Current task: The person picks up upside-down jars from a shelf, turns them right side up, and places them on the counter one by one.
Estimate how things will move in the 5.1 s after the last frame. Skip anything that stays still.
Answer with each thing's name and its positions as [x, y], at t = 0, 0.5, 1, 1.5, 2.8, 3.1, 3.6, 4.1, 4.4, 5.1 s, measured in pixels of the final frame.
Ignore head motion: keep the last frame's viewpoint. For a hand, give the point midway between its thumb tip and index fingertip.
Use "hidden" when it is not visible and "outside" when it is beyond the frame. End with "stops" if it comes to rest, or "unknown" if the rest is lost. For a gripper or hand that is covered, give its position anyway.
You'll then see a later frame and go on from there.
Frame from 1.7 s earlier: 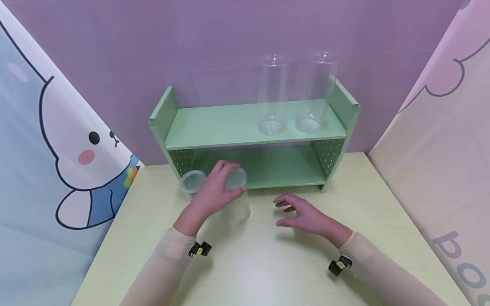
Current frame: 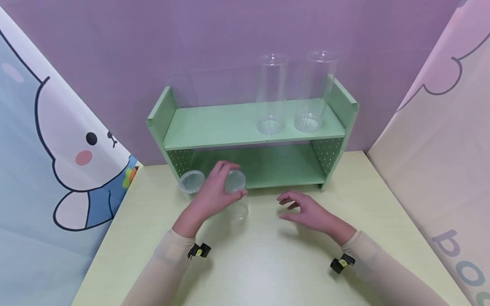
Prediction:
clear plastic jar with lid: [272, 94] [272, 94] [272, 94] [272, 94] [272, 94] [272, 94] [272, 95] [274, 97] [271, 101] [270, 121]
left hand: [242, 180] [240, 176] [240, 176] [237, 174] [255, 114] [260, 101] [268, 97] [269, 96] [267, 101] [267, 123]
right hand: [277, 209] [312, 178] [341, 159] [337, 152] stops

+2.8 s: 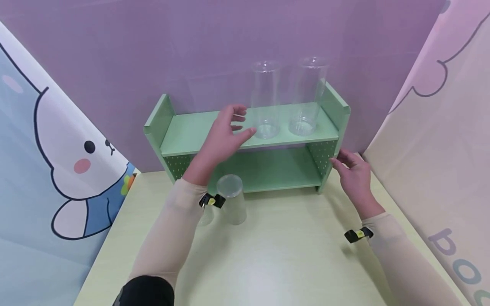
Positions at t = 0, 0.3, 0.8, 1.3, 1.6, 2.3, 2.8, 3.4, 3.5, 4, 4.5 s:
clear plastic jar with lid: [266, 100] [266, 100] [266, 100] [268, 101] [264, 106] [264, 125] [264, 142] [268, 164] [269, 168] [271, 181] [272, 191]
left hand: [250, 119] [254, 106] [262, 102] [263, 101] [261, 106] [260, 127] [260, 145] [265, 169] [266, 174] [267, 187] [269, 198]

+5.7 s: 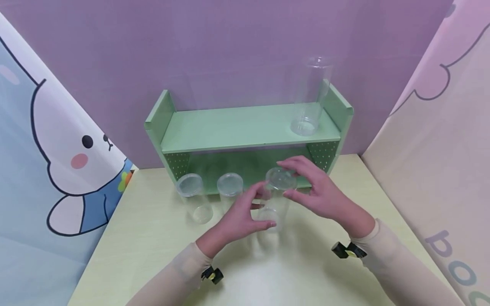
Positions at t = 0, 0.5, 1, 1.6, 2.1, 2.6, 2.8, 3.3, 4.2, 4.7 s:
clear plastic jar with lid: [276, 200] [276, 201] [278, 200] [281, 196] [283, 189] [279, 184] [277, 182] [276, 181] [272, 182] [268, 184]
left hand: [273, 203] [272, 205] [267, 207] [265, 208] [263, 203] [252, 193] [248, 188] [243, 181] [244, 174] [247, 172]
right hand: [280, 180] [276, 188] [286, 179] [297, 173] [307, 169] [307, 173] [306, 175] [302, 181] [297, 189] [292, 196]

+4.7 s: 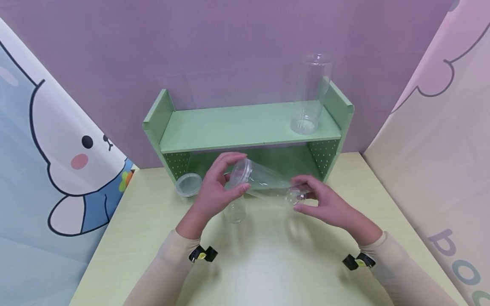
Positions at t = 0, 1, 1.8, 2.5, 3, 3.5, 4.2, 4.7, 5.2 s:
clear plastic jar with lid: [267, 184] [266, 188] [267, 190] stops
left hand: [246, 172] [255, 171] [262, 170] [268, 175] [269, 177] [251, 170] [162, 149] [150, 142] [153, 142]
right hand: [292, 195] [284, 205] [281, 204] [270, 192] stops

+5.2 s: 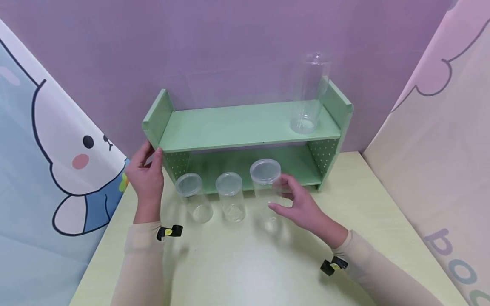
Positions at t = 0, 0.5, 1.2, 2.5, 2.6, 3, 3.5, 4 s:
clear plastic jar with lid: [269, 191] [264, 190] [262, 194] stops
right hand: [270, 193] [266, 188] [264, 194] [262, 199] [262, 199] [262, 200] [276, 191] [304, 156]

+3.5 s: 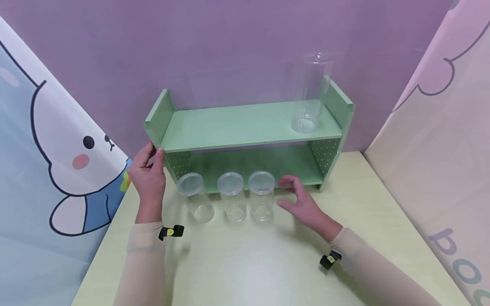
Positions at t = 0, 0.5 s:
right hand: [278, 191] [305, 156]

